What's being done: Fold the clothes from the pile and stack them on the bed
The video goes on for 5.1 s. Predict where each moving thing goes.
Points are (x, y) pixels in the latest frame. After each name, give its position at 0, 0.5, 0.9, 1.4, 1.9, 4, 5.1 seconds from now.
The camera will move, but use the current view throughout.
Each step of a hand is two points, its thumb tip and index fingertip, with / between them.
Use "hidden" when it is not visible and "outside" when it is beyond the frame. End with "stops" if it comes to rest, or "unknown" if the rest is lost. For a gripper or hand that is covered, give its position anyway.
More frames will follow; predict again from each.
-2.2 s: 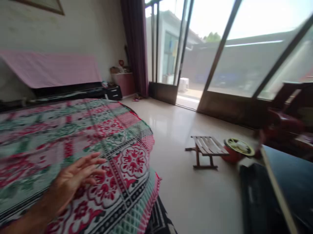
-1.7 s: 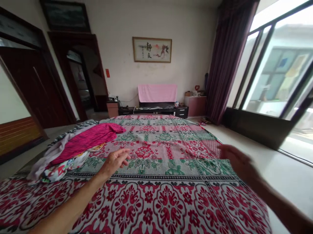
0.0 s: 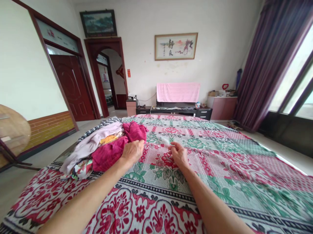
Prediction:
magenta striped T-shirt: (120, 148) (145, 171) (142, 169) (143, 171) (140, 169) (187, 136) (174, 87)
left hand: (143, 143)/(142, 145) (155, 160)/(153, 166) (141, 138)/(139, 131) (140, 145)/(140, 146) (131, 143)/(129, 151) (159, 111)/(151, 114) (143, 64)/(145, 57)
right hand: (172, 148)/(170, 144) (174, 145)/(171, 142) (160, 151)/(162, 145) (165, 155)/(159, 155) (166, 145)/(162, 144) (248, 97)/(243, 94) unknown

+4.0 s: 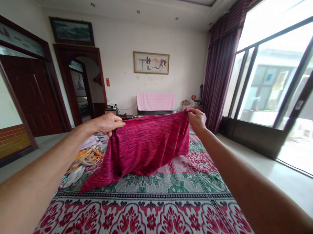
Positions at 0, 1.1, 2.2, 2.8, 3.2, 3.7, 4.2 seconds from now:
magenta striped T-shirt: (144, 144) (138, 106) (144, 156) (145, 154) (146, 157) stops
left hand: (125, 125)/(119, 128) (111, 89)/(114, 83) (151, 173)/(147, 178) (148, 170)/(148, 174) (135, 158)/(136, 159) (115, 157)/(117, 158) (112, 160)/(111, 159)

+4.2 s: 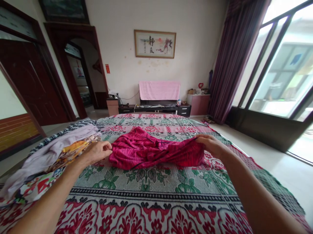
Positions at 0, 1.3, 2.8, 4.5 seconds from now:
magenta striped T-shirt: (151, 151) (157, 148) (154, 157) (157, 156)
left hand: (111, 152)/(111, 151) (128, 153)/(128, 151) (120, 155)/(121, 151) (182, 183)/(183, 186)
right hand: (195, 141)/(194, 142) (198, 146)/(200, 149) (185, 154)/(192, 158) (214, 141)/(209, 139)

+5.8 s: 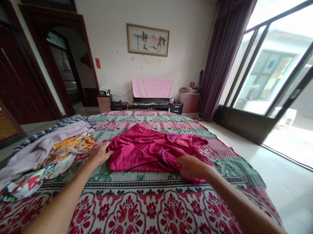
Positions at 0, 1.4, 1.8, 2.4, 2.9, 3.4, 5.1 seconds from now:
right hand: (184, 172)/(178, 170) (186, 170)/(179, 165) (191, 165)/(186, 166) (185, 150)/(181, 152) (189, 163)/(190, 163) (192, 162)/(190, 164) (192, 127)/(188, 126)

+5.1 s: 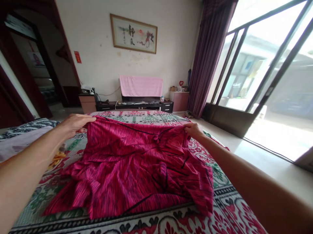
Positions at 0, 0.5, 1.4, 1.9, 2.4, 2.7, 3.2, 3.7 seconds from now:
magenta striped T-shirt: (137, 166) (133, 167) (127, 157) (129, 158) (131, 159) (124, 160) (121, 159) (129, 161)
left hand: (100, 119)/(96, 119) (82, 128)/(73, 128) (85, 179)/(84, 179) (74, 181)/(64, 186) (66, 189)/(58, 189) (17, 203)/(8, 205) (0, 217)/outside (61, 171)/(63, 168)
right hand: (186, 128)/(182, 127) (179, 121)/(178, 119) (170, 147)/(168, 147) (192, 151)/(189, 154) (199, 147)/(191, 146) (177, 165)/(167, 160) (185, 165)/(188, 166) (182, 141)/(186, 144)

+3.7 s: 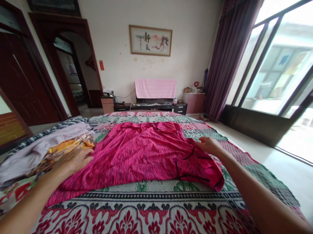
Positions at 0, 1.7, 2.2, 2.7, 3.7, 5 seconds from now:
magenta striped T-shirt: (144, 155) (143, 154) (143, 153) (135, 156) (131, 156) (144, 164)
left hand: (93, 156)/(94, 154) (89, 162)/(88, 163) unknown
right hand: (195, 141)/(199, 146) (199, 145)/(196, 144) (200, 145)/(198, 146) (166, 154)/(165, 155) (194, 125)/(188, 124) (197, 138)/(198, 142)

